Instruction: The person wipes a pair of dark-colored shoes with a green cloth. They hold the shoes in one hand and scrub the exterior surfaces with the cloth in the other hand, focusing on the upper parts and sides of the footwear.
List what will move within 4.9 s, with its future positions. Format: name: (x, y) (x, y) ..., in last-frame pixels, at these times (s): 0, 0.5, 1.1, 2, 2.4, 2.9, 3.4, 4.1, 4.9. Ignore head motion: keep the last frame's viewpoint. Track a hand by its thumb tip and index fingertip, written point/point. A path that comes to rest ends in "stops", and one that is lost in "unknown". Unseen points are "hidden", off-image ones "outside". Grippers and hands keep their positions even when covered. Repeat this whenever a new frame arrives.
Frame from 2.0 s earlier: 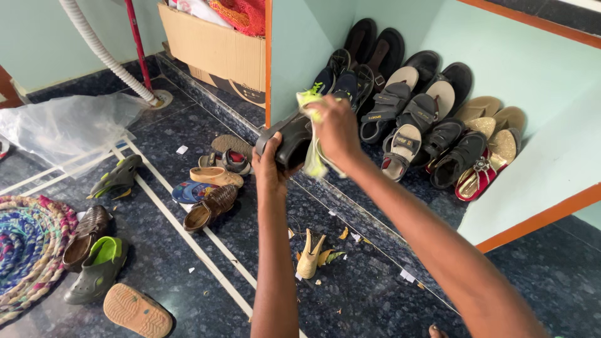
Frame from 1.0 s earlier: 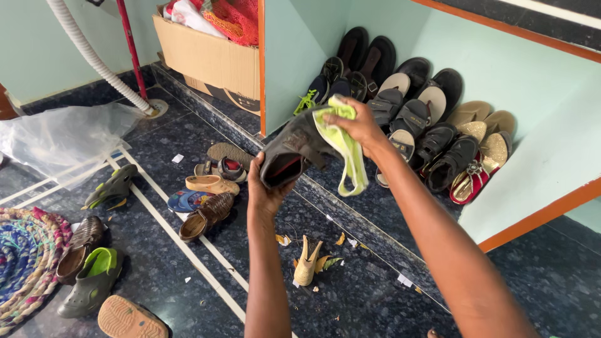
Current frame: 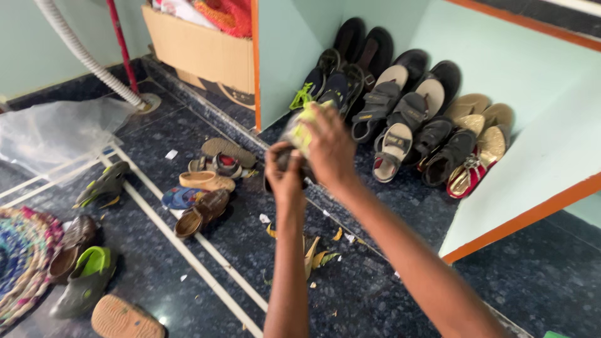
dark leather strap shoe: (289, 158) (260, 139) (278, 143) (307, 151) (284, 145) (285, 136) (281, 146) (283, 153) (287, 128)
lime green cloth: (304, 128) (274, 159) (312, 160) (307, 123) (331, 179) (339, 150) (316, 197) (307, 194) (319, 183)
left hand: (299, 153)/(288, 145) (256, 158)/(255, 150) (268, 153)/(268, 145) (298, 149)/(292, 141) (270, 149)/(268, 138) (277, 153)/(283, 142) (281, 157)/(284, 147) (280, 159)/(283, 150) (272, 158)/(273, 132)
right hand: (308, 140)/(301, 127) (274, 158)/(271, 144) (305, 148)/(310, 133) (299, 117)/(299, 103) (336, 170)/(336, 155) (292, 162)/(297, 150) (310, 160)/(305, 155) (314, 163)/(314, 157) (321, 179)/(316, 159)

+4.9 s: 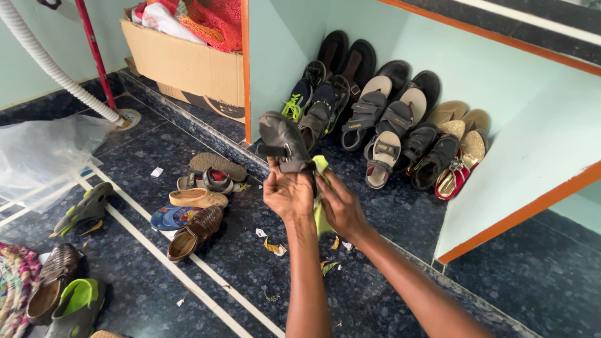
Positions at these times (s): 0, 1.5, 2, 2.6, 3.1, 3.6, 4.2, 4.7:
dark leather strap shoe: (284, 143) (301, 131) (295, 132) (308, 133) (283, 126) (300, 148) (296, 151) (285, 159)
lime green cloth: (321, 195) (323, 191) (326, 186) (338, 192) (323, 185) (333, 132) (297, 169) (274, 174)
left hand: (271, 174)/(269, 147) (238, 160)/(271, 124) (240, 165)/(265, 134) (306, 147)/(278, 108) (289, 150)/(250, 119) (300, 160)/(265, 137) (304, 158)/(276, 144) (252, 171)/(265, 156)
right hand: (322, 192)/(317, 172) (322, 147)/(313, 136) (304, 199)/(328, 161) (324, 171)/(326, 133) (316, 155)/(294, 138) (337, 103)/(344, 78) (304, 139)/(297, 126) (291, 175)/(275, 165)

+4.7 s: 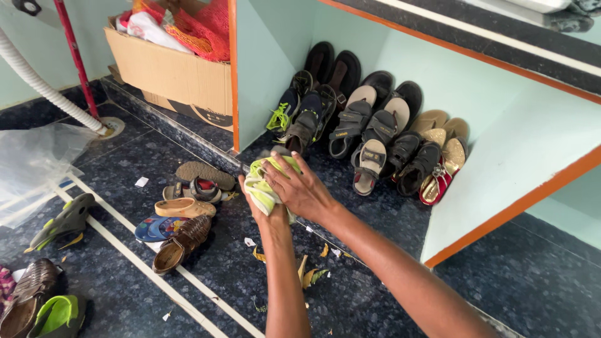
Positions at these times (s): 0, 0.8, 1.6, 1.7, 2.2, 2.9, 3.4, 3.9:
dark leather strap shoe: (276, 167) (274, 155) (280, 154) (277, 156) (277, 167) (291, 179) (287, 168) (281, 150)
lime green cloth: (266, 182) (282, 173) (300, 132) (295, 134) (281, 135) (310, 194) (301, 256) (284, 219)
left hand: (243, 179)/(256, 164) (266, 177)/(276, 162) (275, 174)/(287, 162) (272, 175)/(282, 162) (275, 179)/(285, 167) (273, 185)/(278, 178) (305, 185)/(284, 148) (272, 185)/(274, 170)
right hand: (283, 183)/(267, 173) (305, 153)/(307, 149) (297, 127)/(299, 118) (295, 139)/(297, 133) (295, 152)/(290, 139) (312, 171)/(311, 161) (306, 207)/(292, 210) (281, 188)/(279, 187)

